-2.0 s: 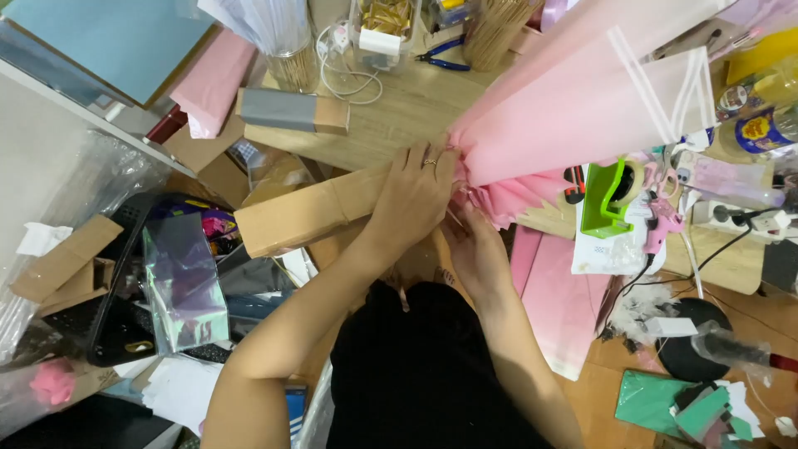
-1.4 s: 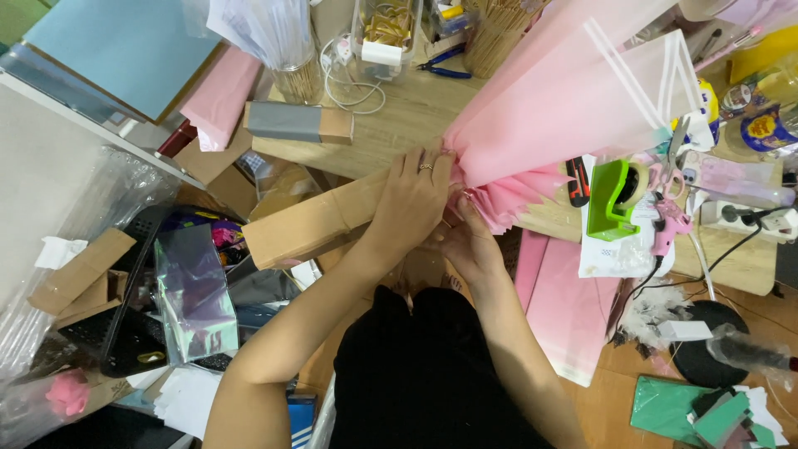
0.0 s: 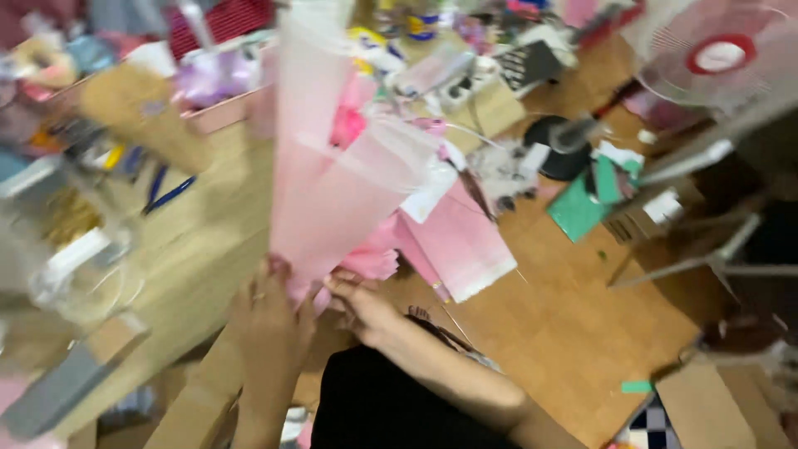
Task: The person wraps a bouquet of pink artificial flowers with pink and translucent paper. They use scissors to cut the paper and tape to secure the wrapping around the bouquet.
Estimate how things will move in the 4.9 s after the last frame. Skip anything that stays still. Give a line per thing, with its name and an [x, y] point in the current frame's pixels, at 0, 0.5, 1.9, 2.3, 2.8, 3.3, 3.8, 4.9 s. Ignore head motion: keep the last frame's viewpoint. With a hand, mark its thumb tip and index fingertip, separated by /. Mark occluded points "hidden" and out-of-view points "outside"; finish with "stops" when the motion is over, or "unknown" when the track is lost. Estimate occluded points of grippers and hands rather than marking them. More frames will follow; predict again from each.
pink flower bouquet with cardboard handle: [318, 231] [360, 207] [335, 244] [299, 287] [316, 286] [329, 290] [307, 292] [258, 261]
left hand: [316, 289]/[282, 264] [337, 271]/[321, 251] [294, 306]/[279, 283] [253, 331]/[260, 314] [270, 318]/[268, 315] [283, 309]/[279, 313] [263, 325]/[264, 316] [186, 328]/[175, 269]
right hand: [323, 279]/[327, 281] [352, 265]/[362, 272] [307, 308]/[307, 306] [377, 358]/[356, 366] [286, 289]/[284, 277] [281, 271]/[281, 273] [266, 286]/[264, 279] [434, 85]/[430, 80]

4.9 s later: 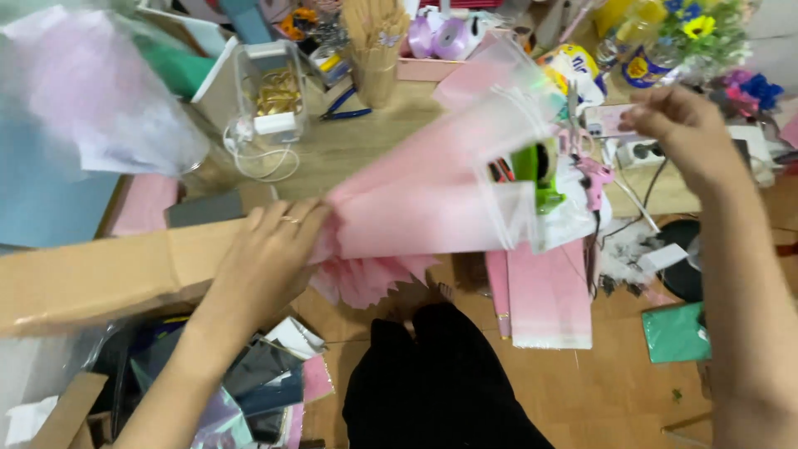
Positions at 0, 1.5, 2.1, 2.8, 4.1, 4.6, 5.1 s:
pink flower bouquet with cardboard handle: [393, 224] [401, 190] [418, 197] [415, 198] [403, 215] [375, 203] [375, 185]
strip of clear tape: hidden hidden hidden [452, 284] [382, 260] [369, 272] [361, 259]
left hand: [312, 259]/[327, 205] [398, 245]/[352, 214] [396, 248]/[359, 216] [364, 239]/[349, 205] [355, 256]/[359, 231] [320, 230]/[314, 214] [337, 234]/[311, 199]
right hand: [635, 112]/[630, 105] [578, 227]/[569, 227] [557, 213]/[557, 213] [485, 327]/[450, 312] [403, 266]/[385, 247] [397, 313]/[387, 265] [378, 280]/[374, 272]

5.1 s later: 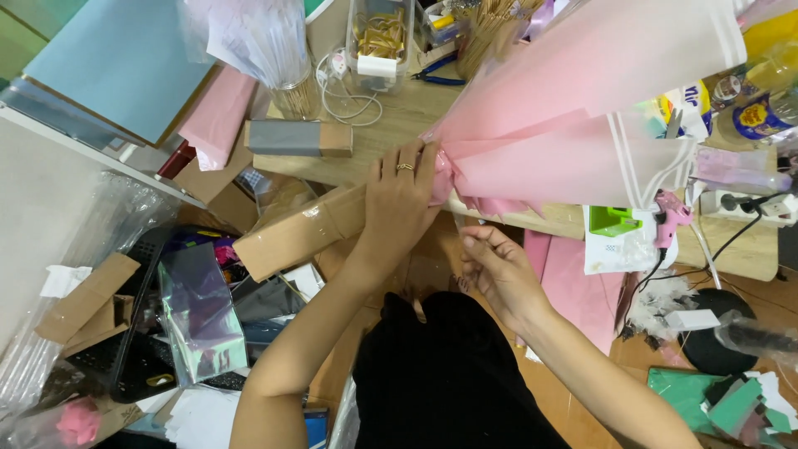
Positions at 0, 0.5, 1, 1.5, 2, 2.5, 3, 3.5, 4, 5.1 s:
pink flower bouquet with cardboard handle: [499, 147] [488, 142] [500, 133] [501, 138] [476, 135] [459, 131] [456, 141] [525, 187] [501, 161] [507, 207]
strip of clear tape: [454, 218] [453, 207] [461, 196] [463, 194] hidden hidden hidden hidden hidden hidden
left hand: [438, 188]/[434, 143] [437, 185]/[425, 139] [445, 183]/[435, 142] [462, 190]/[439, 145] [453, 196]/[420, 153] [449, 205]/[410, 166] [450, 208]/[406, 177] [486, 235]/[460, 199] [481, 214]/[443, 178] [468, 245]/[446, 195]
right hand: [467, 243]/[461, 235] [468, 230]/[466, 219] [471, 200]/[471, 203] [469, 190]/[464, 201] [471, 195]/[469, 206] [464, 193]/[465, 202] [477, 208]/[477, 211] [495, 223]/[495, 217] [502, 224]/[499, 233] [574, 177]/[588, 136]

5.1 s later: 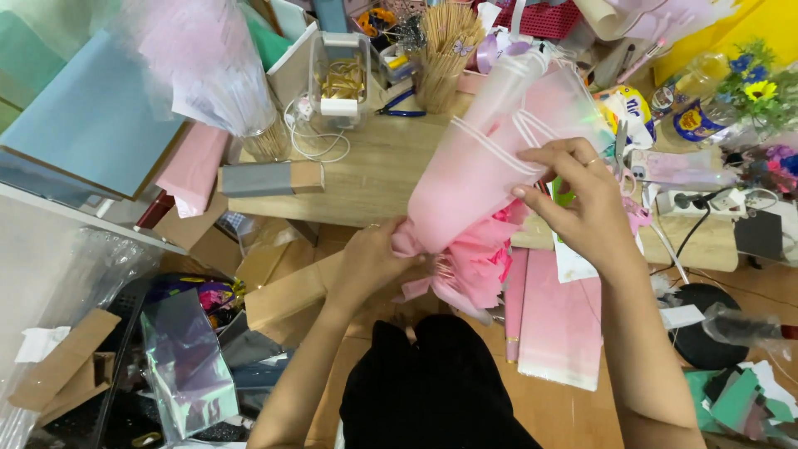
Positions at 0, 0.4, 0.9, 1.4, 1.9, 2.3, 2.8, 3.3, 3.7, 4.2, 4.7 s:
pink flower bouquet with cardboard handle: [461, 224] [464, 247] [461, 255] [460, 264] [457, 264] [439, 253] [401, 182] [419, 183] [449, 184] [458, 196] [459, 239]
left hand: [432, 264]/[408, 219] [436, 289]/[419, 243] [437, 303]/[417, 255] [437, 307]/[414, 264] [429, 311]/[412, 265] [404, 291]/[388, 252] [357, 228]/[354, 216] [379, 230]/[378, 217] [407, 230]/[402, 219] [454, 240]/[423, 232] [454, 274]/[430, 274]
right hand: [514, 192]/[520, 154] [488, 172]/[490, 181] [491, 185]/[499, 185] [472, 188]/[495, 189] [474, 172]/[488, 179] [544, 142]/[544, 147] [630, 210]/[619, 213] [578, 224]/[609, 210] [625, 206]/[649, 174] [528, 245]/[526, 235] [574, 212]/[575, 209]

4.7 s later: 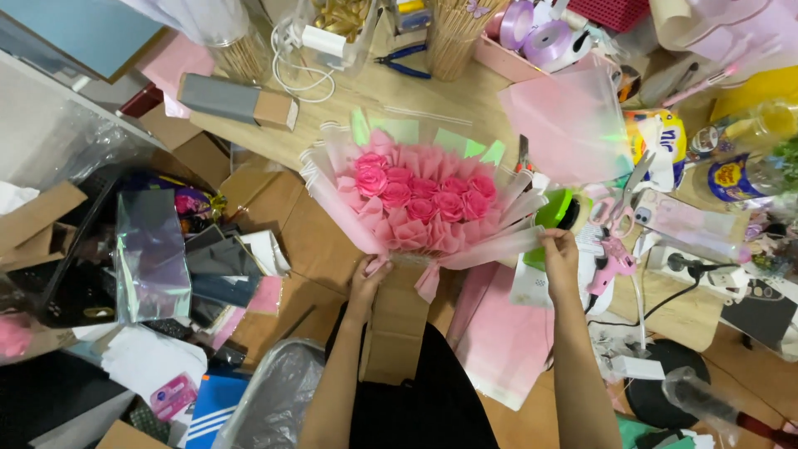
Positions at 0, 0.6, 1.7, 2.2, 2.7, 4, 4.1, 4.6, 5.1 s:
pink flower bouquet with cardboard handle: [414, 224] [415, 228] [414, 214] [409, 209] [403, 214] [408, 187] stops
translucent pink wrapping sheet: [567, 127] [567, 127] [567, 127] [567, 127] [567, 127] [578, 114] [576, 119] [665, 163] [500, 297]
left hand: [393, 260]/[376, 250] [402, 268]/[383, 257] [397, 261]/[385, 261] [391, 259]/[378, 260] [385, 267]/[372, 256] [377, 261]/[348, 258] [377, 264]/[345, 259] [360, 249]/[350, 233] [397, 278]/[431, 284]
right hand: [543, 236]/[546, 233] [517, 200]/[514, 203] [439, 281]/[436, 256] [431, 281]/[418, 262] [528, 206]/[524, 212] [589, 165]/[577, 169] [595, 163]/[586, 166] [650, 175]/[660, 167] [574, 290]/[580, 254]

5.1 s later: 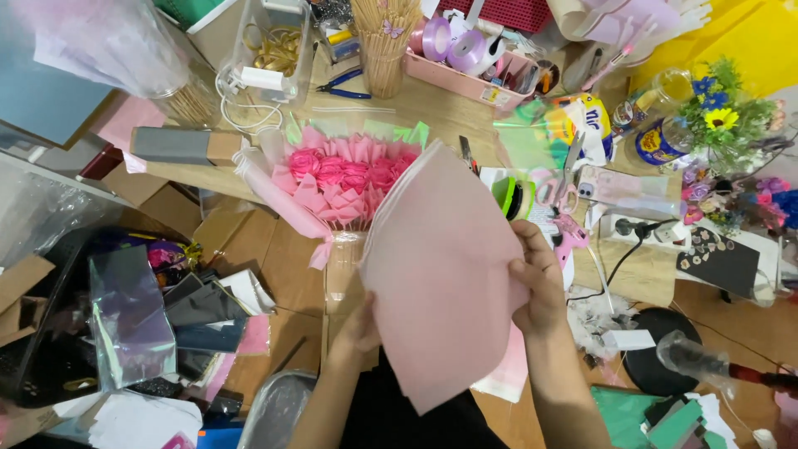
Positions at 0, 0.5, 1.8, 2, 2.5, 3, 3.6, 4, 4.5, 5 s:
translucent pink wrapping sheet: [443, 274] [358, 285] [395, 250] [420, 251] [404, 301] [417, 288] [430, 276] [355, 214] [304, 177] [323, 178]
pink-handled scissors: [569, 178] [569, 178] [476, 283] [477, 276] [480, 261] [490, 249] [510, 243] [505, 252] [420, 338] [420, 289]
left hand: [368, 286]/[403, 287] [317, 293]/[296, 296] [329, 279]/[323, 227] [327, 265]/[314, 223] [342, 306]/[340, 292] [362, 266]/[349, 273] [380, 281]/[374, 284] [307, 252]/[316, 258] [263, 240]/[282, 242] [276, 234]/[291, 246]
right hand: [510, 258]/[514, 226] [584, 198]/[588, 194] [470, 278]/[461, 258] [505, 259]/[476, 249] [463, 296]/[474, 265] [463, 283]/[479, 245] [482, 272]/[503, 238] [517, 265]/[494, 246] [461, 350]/[411, 353] [459, 300]/[402, 299]

